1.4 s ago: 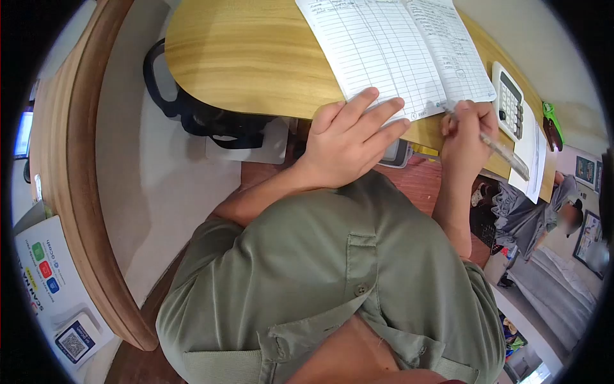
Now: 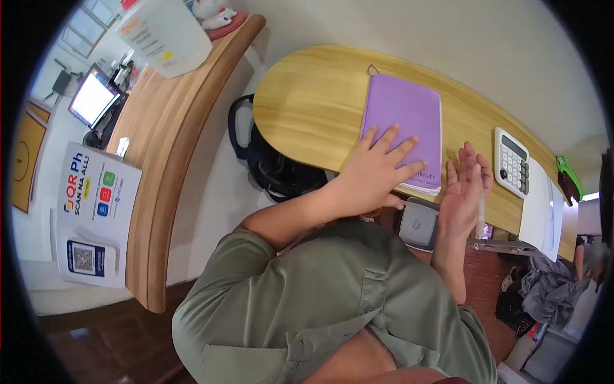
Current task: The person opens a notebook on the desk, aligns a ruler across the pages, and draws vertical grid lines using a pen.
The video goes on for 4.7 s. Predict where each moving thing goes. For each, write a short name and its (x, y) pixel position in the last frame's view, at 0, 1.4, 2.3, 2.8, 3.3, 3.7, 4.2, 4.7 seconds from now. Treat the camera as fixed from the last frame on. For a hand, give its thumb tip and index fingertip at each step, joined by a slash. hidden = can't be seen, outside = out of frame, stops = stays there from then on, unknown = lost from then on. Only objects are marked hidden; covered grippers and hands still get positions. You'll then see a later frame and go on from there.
purple-covered ledger notebook: (403, 130) (512, 157) (314, 79) (324, 79) (348, 117) (349, 129) (366, 129) (368, 124)
clear pen: (481, 206) (546, 249) (550, 240) (550, 240) (551, 240) (553, 236) (554, 230) (441, 252)
clear plastic ruler: hidden (553, 207) (553, 207) (553, 207) (553, 207) (552, 205) (555, 206) (439, 154)
left hand: (400, 195)/(424, 158) (519, 197)/(526, 177) (291, 113)/(280, 95) (313, 105)/(301, 92) (318, 155)/(322, 138) (304, 181)/(276, 191) (415, 156)/(394, 135) (324, 183)/(327, 183)
right hand: (477, 163)/(477, 154) (553, 237)/(558, 236) (554, 231)/(558, 229) (555, 230)/(559, 229) (557, 229)/(560, 229) (555, 229)/(560, 228) (555, 228)/(561, 225) (434, 213)/(451, 213)

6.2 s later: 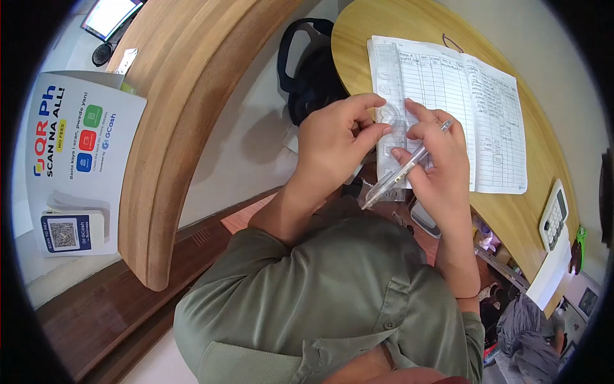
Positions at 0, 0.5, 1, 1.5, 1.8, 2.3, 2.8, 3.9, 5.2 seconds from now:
left hand: (382, 129)/(377, 102) (382, 112)/(371, 67) (382, 111)/(376, 63) (381, 111)/(380, 67) (380, 111)/(378, 66) (379, 112)/(376, 65) (384, 115)/(376, 66) stops

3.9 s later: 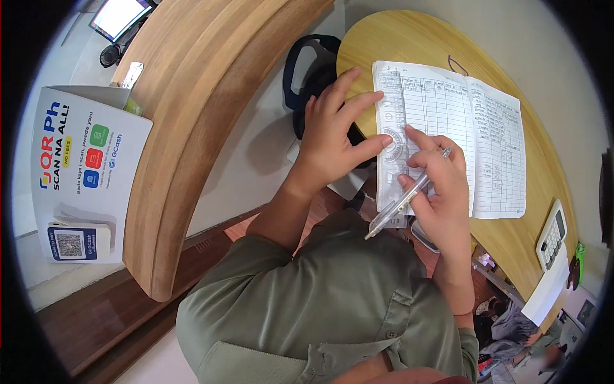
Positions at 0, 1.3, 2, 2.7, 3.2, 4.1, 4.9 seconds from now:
clear pen: (408, 195) (405, 196) (405, 197) (416, 213) (413, 219) (524, 337) (534, 319)
clear plastic ruler: (392, 147) (392, 147) (392, 148) (394, 151) (395, 162) (328, 151) (556, 303)
white lined notebook: (547, 290) (547, 290) (547, 290) (547, 290) (547, 290) (548, 298) (543, 273)
left hand: (387, 143)/(379, 96) (385, 139)/(381, 95) (385, 138)/(380, 95) (382, 133)/(374, 89) (377, 133)/(357, 103) (330, 171)/(320, 157) (549, 312)/(557, 297)
right hand: (406, 176)/(413, 162) (404, 175)/(413, 163) (404, 176)/(413, 162) (413, 192)/(422, 179) (410, 187)/(426, 170) (540, 322)/(541, 323) (544, 311)/(545, 314)

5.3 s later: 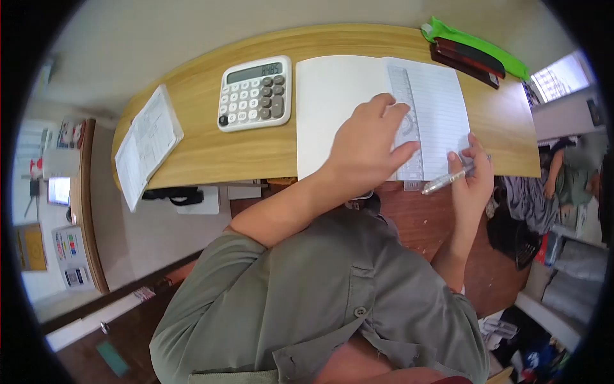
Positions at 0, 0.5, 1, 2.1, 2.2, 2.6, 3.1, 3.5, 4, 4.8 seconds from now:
clear pen: (451, 177) (480, 174) (506, 143) (191, 161) (190, 160) (193, 160) (189, 161) stops
clear plastic ruler: (406, 125) (395, 86) (125, 169) (153, 163) (153, 162) (152, 161) (151, 162) (151, 162) (148, 168) (148, 169)
left hand: (411, 145)/(403, 101) (371, 110)/(371, 94) (118, 195)/(113, 184) (153, 171)/(145, 159) (153, 171)/(146, 159) (152, 171)/(146, 160) (151, 173)/(146, 161) (152, 173)/(146, 160) (148, 182)/(140, 174) (147, 183)/(141, 183)
right hand: (452, 152)/(465, 149) (475, 145)/(475, 135) (496, 122)/(495, 123) (185, 155)/(176, 148) (184, 155)/(176, 147) (188, 155)/(178, 147) (184, 158)/(175, 150) (186, 156)/(177, 149) (182, 158)/(172, 149) (184, 156)/(172, 148)

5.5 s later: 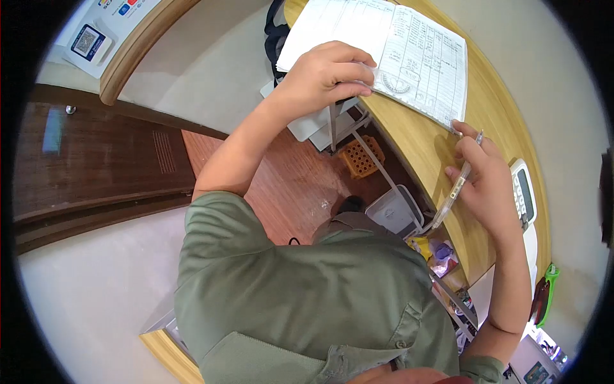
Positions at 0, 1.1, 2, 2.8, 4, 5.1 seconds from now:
clear pen: (458, 184) (469, 367) (465, 360) (475, 354) (506, 299) outside
clear plastic ruler: (401, 92) (499, 327) (492, 324) (528, 292) (517, 276) (498, 338)
white lined notebook: (489, 288) (489, 288) (489, 288) (489, 288) (495, 283) (505, 326)
left hand: (365, 90)/(367, 79) (494, 322)/(501, 322) (485, 317)/(491, 315) (504, 299)/(514, 287) (508, 275)/(510, 270) (485, 337)/(487, 334)
right hand: (455, 168)/(468, 157) (484, 351)/(491, 351) (476, 347)/(483, 347) (490, 339)/(500, 338) (517, 287)/(533, 276) (518, 375)/(520, 367)

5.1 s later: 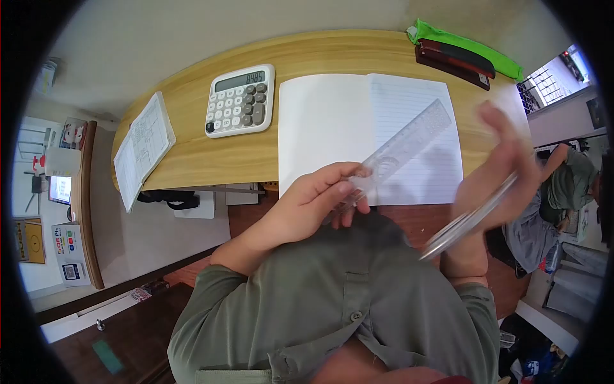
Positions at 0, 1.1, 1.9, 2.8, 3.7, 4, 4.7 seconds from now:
clear pen: (470, 217) (424, 206) (405, 190) (402, 187) (408, 186) stops
clear plastic ruler: (393, 156) (352, 118) (374, 128) stops
white lined notebook: (370, 139) (366, 128) stops
left hand: (350, 184)/(370, 175) (348, 138)/(349, 109) (366, 134)/(363, 87) (371, 140)/(365, 64) (368, 133)/(374, 93) (369, 142)/(375, 98) (369, 141)/(374, 97)
right hand: (505, 136)/(488, 125) (402, 193)/(416, 168) (381, 161)/(393, 136) (381, 163)/(391, 137) (382, 163)/(393, 138) stops

